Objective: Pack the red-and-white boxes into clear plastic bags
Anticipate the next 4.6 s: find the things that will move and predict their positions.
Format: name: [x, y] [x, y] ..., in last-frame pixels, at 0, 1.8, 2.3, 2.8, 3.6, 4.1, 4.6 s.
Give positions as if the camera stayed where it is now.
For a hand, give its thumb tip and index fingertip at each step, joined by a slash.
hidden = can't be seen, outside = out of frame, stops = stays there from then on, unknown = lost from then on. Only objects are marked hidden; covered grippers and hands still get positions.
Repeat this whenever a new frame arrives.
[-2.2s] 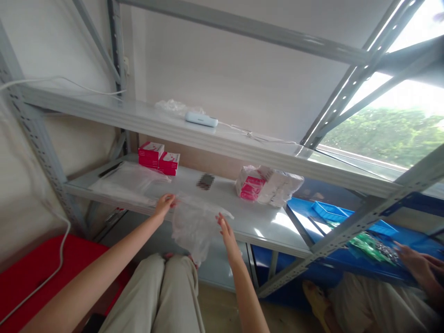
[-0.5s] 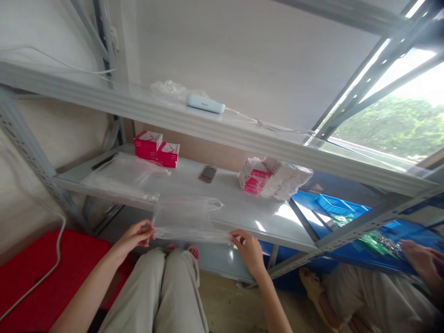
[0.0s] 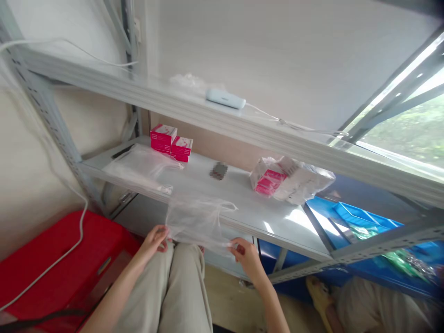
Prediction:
clear plastic bag: [198, 222] [193, 218] [158, 178] [153, 176] [144, 170] stops
right hand: [229, 247]/[227, 248] [193, 181]/[197, 184] [149, 138]/[151, 139] [135, 141]/[139, 141] [213, 152]/[212, 154] unknown

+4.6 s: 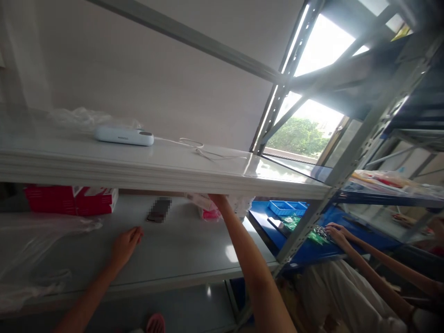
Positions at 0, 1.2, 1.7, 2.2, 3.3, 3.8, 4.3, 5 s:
red-and-white box: [207, 202] [169, 255] [169, 255] [169, 255] [171, 252] [171, 249] [171, 247] [162, 246]
clear plastic bag: [203, 202] hidden [158, 253] [161, 255] [168, 263] [170, 260] [170, 260] [167, 265]
right hand: [206, 185]/[204, 182] [247, 227]/[244, 225] [241, 223]/[240, 220] [241, 227]/[238, 223] [191, 273]/[190, 270] [190, 235]/[188, 230] [190, 234]/[187, 231] [166, 269]/[160, 229]

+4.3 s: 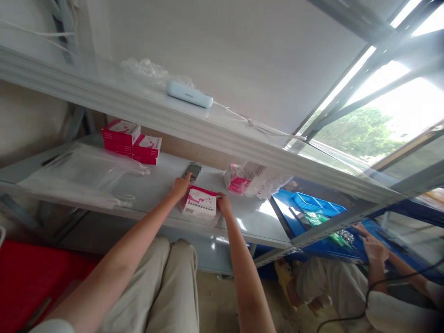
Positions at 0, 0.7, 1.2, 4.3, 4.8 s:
red-and-white box: [201, 203] [199, 200] [200, 196] [146, 140] [146, 140]
clear plastic bag: [201, 212] [204, 214] [204, 214] [194, 203] [175, 241]
left hand: [189, 184]/[190, 177] [197, 206]/[194, 190] [195, 207]/[193, 185] [160, 180]/[163, 171] [184, 214]/[181, 207]
right hand: [218, 198]/[215, 195] [200, 217]/[196, 187] [203, 209]/[199, 183] [191, 196]/[189, 185] [196, 212]/[193, 200]

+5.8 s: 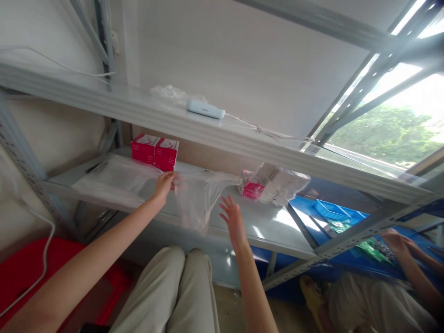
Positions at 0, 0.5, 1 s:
left hand: [178, 174]/[178, 176] [188, 203]/[186, 208] [194, 210]/[189, 214]
right hand: [234, 207]/[227, 195] [206, 208]/[201, 209] [201, 218]/[197, 213]

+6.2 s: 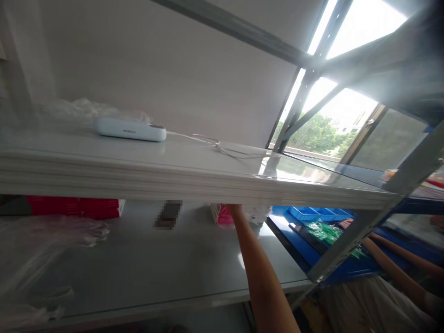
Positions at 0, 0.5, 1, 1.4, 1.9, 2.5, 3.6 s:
red-and-white box: [203, 224] [194, 233] [164, 281] [165, 282] [166, 274] [167, 263] [156, 272]
clear plastic bag: [202, 218] [197, 223] [170, 257] [165, 254] [169, 269] [172, 260] [184, 260]

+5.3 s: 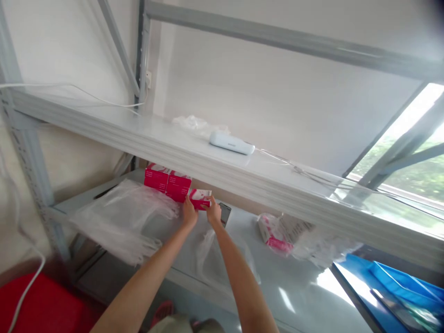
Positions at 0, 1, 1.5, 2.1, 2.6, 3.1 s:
clear plastic bag: [221, 259] [221, 259] [230, 265] [221, 271] [220, 280] [214, 287]
left hand: [197, 208]/[191, 194] [198, 216]/[194, 204] [199, 216]/[201, 209] [202, 284]/[200, 261] [216, 303]/[208, 292] [207, 275]/[199, 274]
right hand: [205, 205]/[206, 198] [204, 204]/[203, 197] [199, 237]/[207, 226] [228, 283]/[228, 266] [249, 301]/[247, 282] [270, 297]/[261, 295]

